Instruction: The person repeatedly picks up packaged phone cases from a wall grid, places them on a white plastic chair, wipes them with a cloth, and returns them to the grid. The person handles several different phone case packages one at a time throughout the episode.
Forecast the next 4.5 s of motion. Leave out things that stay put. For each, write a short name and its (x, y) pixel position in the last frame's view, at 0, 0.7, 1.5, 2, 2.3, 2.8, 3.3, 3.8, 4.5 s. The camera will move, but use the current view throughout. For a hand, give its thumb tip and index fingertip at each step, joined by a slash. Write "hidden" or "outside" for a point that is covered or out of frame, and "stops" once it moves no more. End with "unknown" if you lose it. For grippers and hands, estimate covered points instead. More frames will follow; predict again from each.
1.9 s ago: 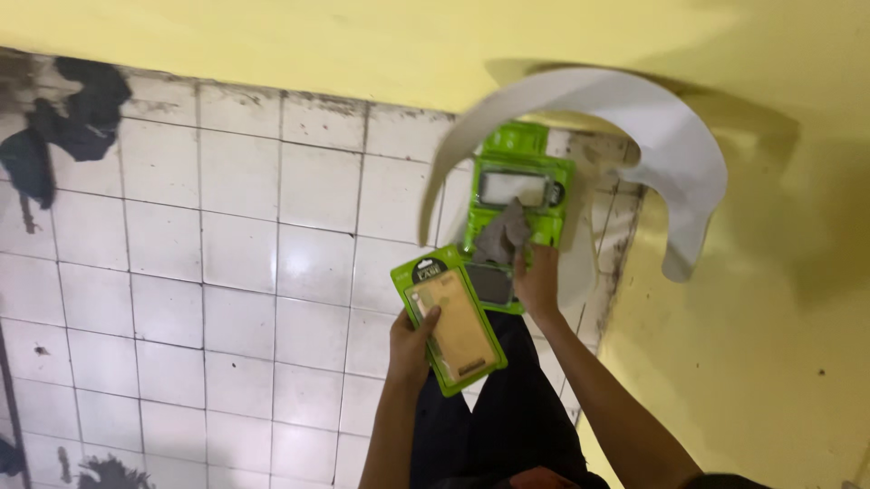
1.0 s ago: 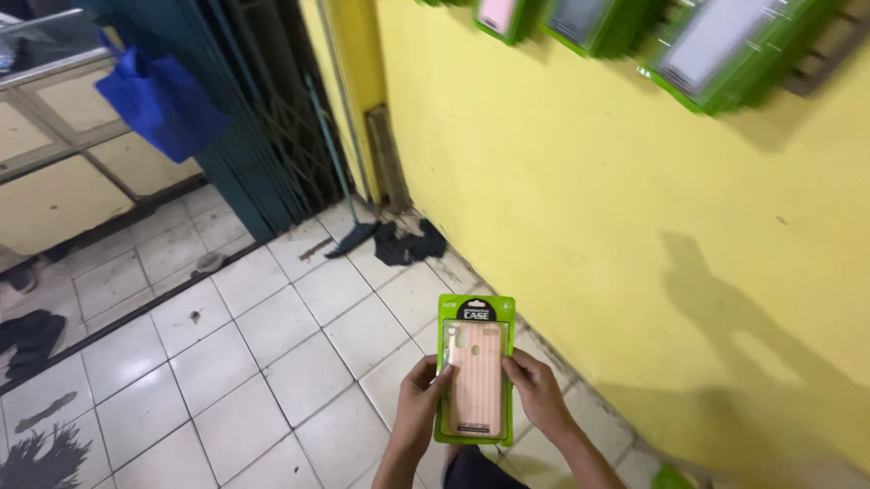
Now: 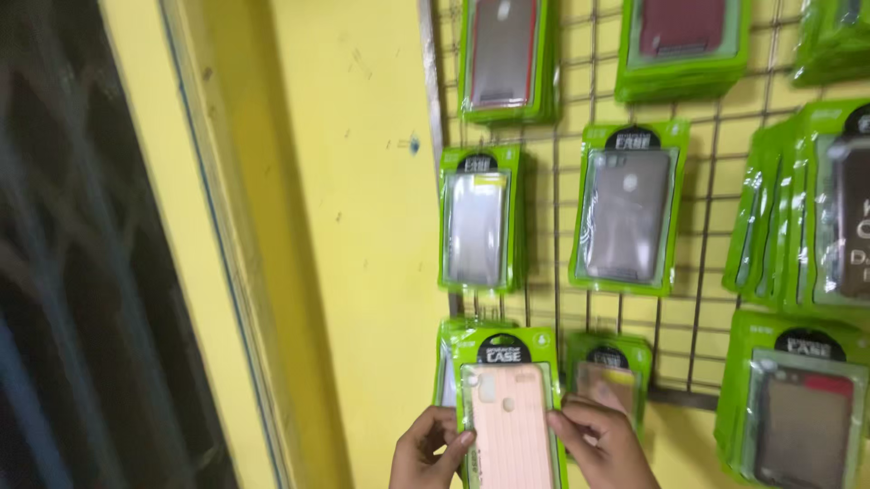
pink phone case in green package: (510, 421) (512, 204) (648, 185) (642, 182) (645, 193) (639, 181) (622, 190) (627, 181) (625, 179)
left hand: (471, 433)/(463, 419) (470, 205)/(472, 169) (602, 177)/(604, 138) (596, 177)/(602, 133) (602, 199)/(602, 152) (605, 223)/(598, 167) (621, 164)/(607, 116) (626, 152)/(608, 106) (607, 227)/(574, 181)
right hand: (547, 418)/(559, 430) (561, 180)/(567, 196) (675, 152)/(690, 111) (670, 152)/(679, 107) (675, 177)/(686, 130) (669, 197)/(676, 139) (630, 156)/(631, 109) (633, 147)/(633, 102) (689, 217)/(686, 164)

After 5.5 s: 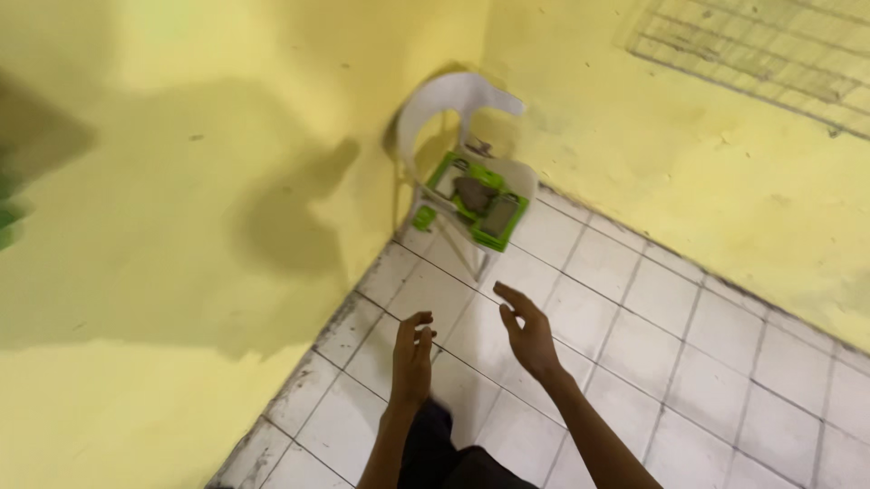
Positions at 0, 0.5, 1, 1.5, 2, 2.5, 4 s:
dark gray phone case in green package: (500, 219) (500, 219) (500, 219) (493, 225) (527, 180) (509, 233) (514, 292)
gray wiping cloth: (473, 193) (473, 193) (467, 184) (474, 199) (528, 126) (518, 226) (556, 252)
left hand: (426, 327)/(429, 312) (480, 246)/(470, 232) (508, 224)/(483, 213) (496, 235)/(481, 220) (529, 190)/(527, 181) (522, 246)/(500, 222) (521, 314)/(493, 284)
right hand: (501, 305)/(494, 285) (547, 227)/(542, 213) (478, 190)/(479, 180) (476, 200)/(476, 195) (522, 130)/(517, 118) (539, 222)/(509, 220) (585, 271)/(549, 279)

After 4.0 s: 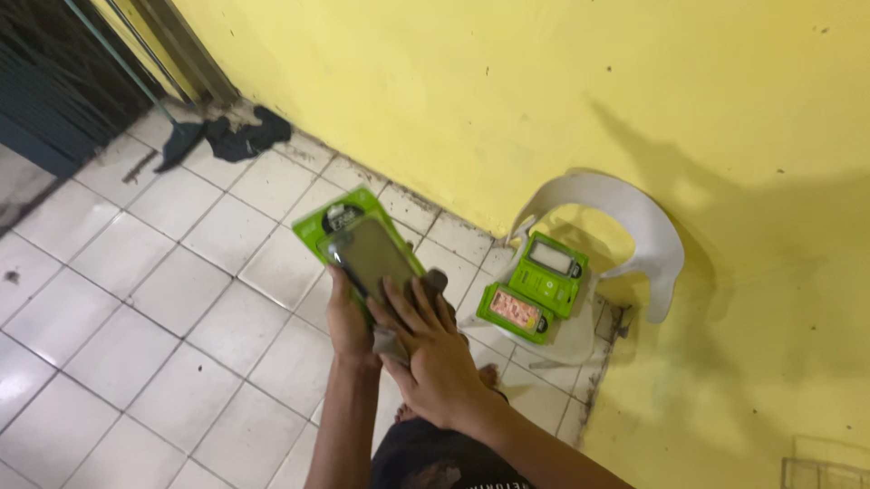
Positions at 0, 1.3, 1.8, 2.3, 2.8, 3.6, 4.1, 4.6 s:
dark gray phone case in green package: (367, 258) (489, 374) (494, 341) (371, 285) (226, 212) outside outside hidden
gray wiping cloth: (415, 312) (519, 337) (540, 277) hidden hidden hidden hidden hidden
left hand: (332, 258)/(380, 234) (476, 357)/(478, 363) (470, 329)/(475, 328) (335, 297)/(346, 288) (207, 235)/(225, 238) outside outside outside
right hand: (378, 342)/(370, 287) (515, 337)/(525, 333) (524, 313)/(509, 323) (390, 255)/(387, 276) (239, 200)/(239, 209) outside outside unknown

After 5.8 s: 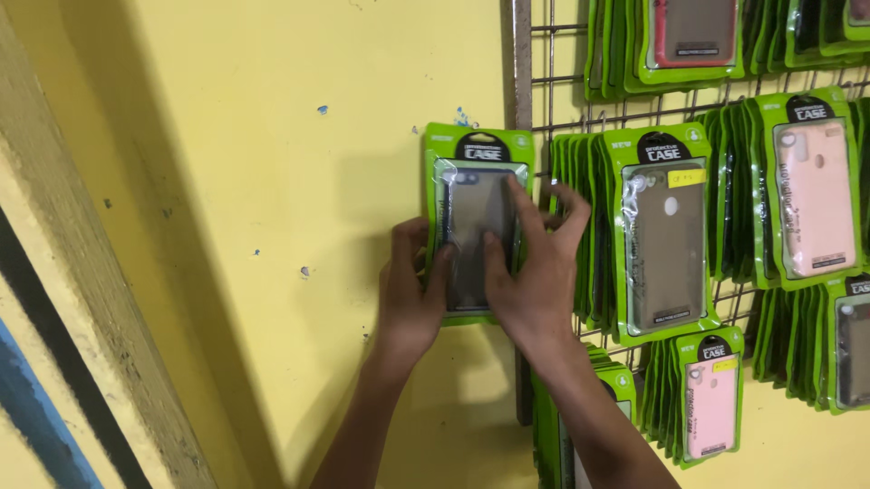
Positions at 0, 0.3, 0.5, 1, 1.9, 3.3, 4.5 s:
left hand: (446, 249)/(429, 223) (444, 249)/(428, 225) (438, 243)/(421, 222) (458, 279)/(432, 267) outside outside outside
right hand: (496, 237)/(510, 179) (480, 205)/(487, 150) (470, 207)/(476, 152) (471, 260)/(475, 191) outside outside outside

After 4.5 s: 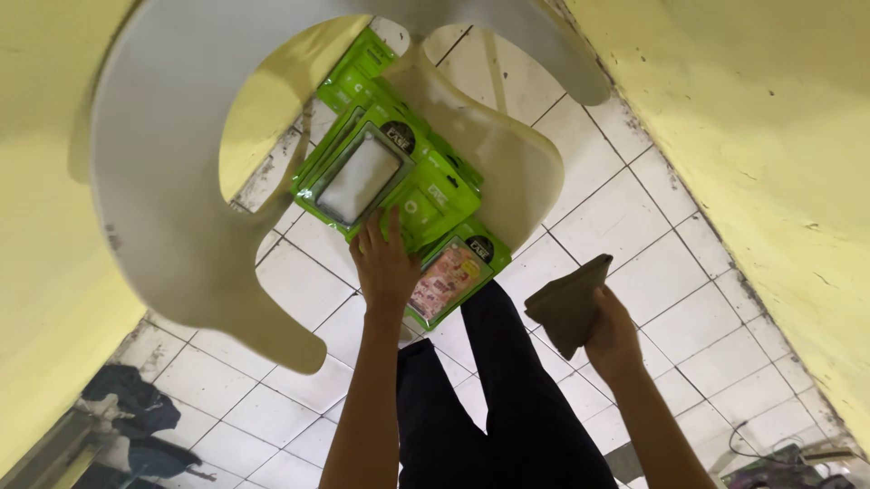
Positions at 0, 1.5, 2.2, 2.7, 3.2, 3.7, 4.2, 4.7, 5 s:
white and pink cartoon phone case in green package: (428, 204) outside outside outside (379, 287) (366, 322) outside outside outside
gray wiping cloth: (567, 304) outside hidden outside (430, 211) (401, 208) stops
left hand: (413, 254)/(392, 207) outside outside (162, 473)/(111, 445) (389, 286)/(377, 280) (377, 315)/(368, 302) outside outside outside
right hand: (602, 293)/(579, 281) outside outside (358, 400)/(363, 366) (451, 200)/(454, 181) (438, 195)/(441, 163) outside/(307, 488) outside outside

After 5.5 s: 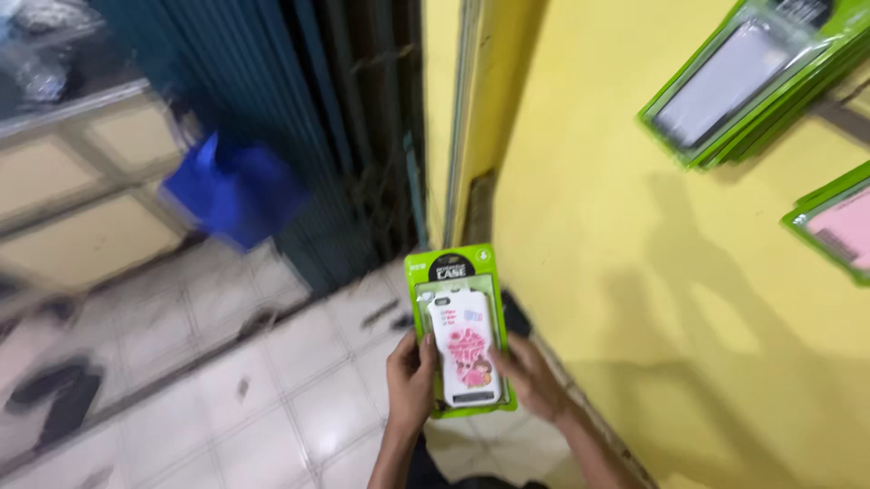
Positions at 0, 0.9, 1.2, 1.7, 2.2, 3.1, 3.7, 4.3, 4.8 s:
white and pink cartoon phone case in green package: (461, 330) outside outside outside outside hidden hidden hidden hidden
left hand: (432, 341)/(441, 345) outside outside outside outside (569, 379)/(579, 388) outside outside outside
right hand: (494, 346)/(479, 348) outside outside outside outside (571, 414)/(599, 418) outside outside outside

